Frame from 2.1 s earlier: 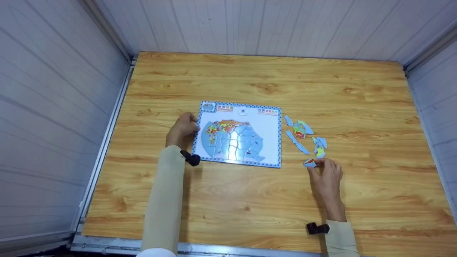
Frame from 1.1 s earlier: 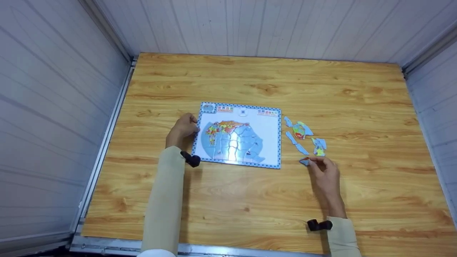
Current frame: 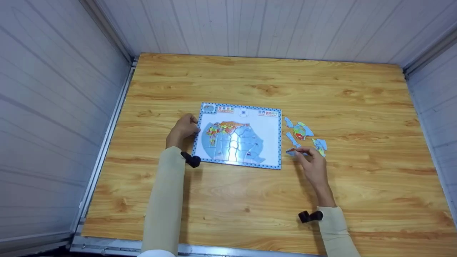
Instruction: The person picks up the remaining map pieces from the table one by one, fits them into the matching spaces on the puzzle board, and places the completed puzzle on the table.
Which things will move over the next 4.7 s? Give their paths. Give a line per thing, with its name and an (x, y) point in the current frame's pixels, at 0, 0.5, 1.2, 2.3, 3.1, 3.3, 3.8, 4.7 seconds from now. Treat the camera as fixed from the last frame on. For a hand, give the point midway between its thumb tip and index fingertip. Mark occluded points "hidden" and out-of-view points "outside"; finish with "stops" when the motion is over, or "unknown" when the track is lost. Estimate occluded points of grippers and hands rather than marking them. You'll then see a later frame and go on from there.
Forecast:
small blue puzzle piece with red tip: (291, 152) (282, 151) (272, 152) (264, 155) stops
right hand: (294, 150) (286, 148) (275, 148) (265, 149) stops

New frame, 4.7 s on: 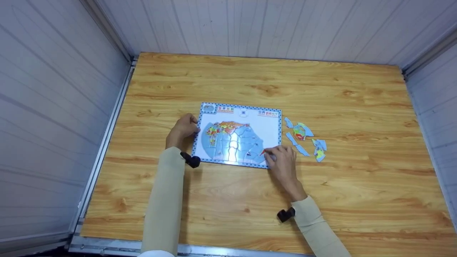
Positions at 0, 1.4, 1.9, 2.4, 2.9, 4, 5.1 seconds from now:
right hand: (263, 151) (270, 149) (278, 148) (287, 147) (295, 147) (312, 147) (319, 152)

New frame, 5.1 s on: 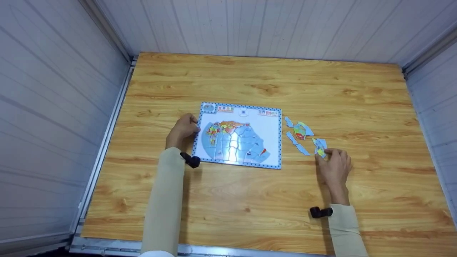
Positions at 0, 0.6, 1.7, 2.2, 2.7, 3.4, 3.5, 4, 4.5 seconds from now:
long puzzle piece with yellow-green land: (320, 151) (320, 150) (318, 151) (317, 148) (313, 145) (302, 142) (301, 142) (292, 140) (284, 138)
right hand: (319, 151) (319, 152) (320, 149) (320, 147) (314, 144) (304, 140) (301, 139) (294, 138) (286, 136)

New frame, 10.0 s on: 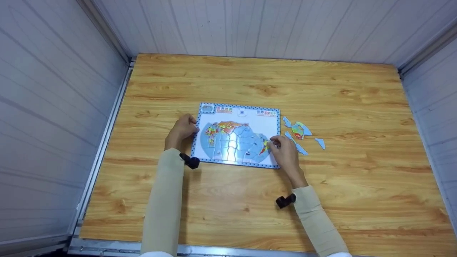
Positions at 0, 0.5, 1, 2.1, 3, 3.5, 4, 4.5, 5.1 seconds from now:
right hand: (267, 140) (274, 138) (282, 135) (302, 134) (318, 137) stops

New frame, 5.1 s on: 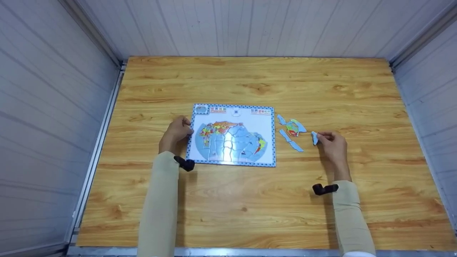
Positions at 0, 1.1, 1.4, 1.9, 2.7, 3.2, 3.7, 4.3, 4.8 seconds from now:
small plain blue triangular puzzle piece: (315, 138) (303, 133) (299, 131) (292, 131) (279, 131) (273, 133) (269, 134) (264, 135) (264, 136)
right hand: (316, 133) (304, 127) (300, 127) (293, 126) (281, 126) (274, 126) (270, 128) (265, 130) (263, 129)

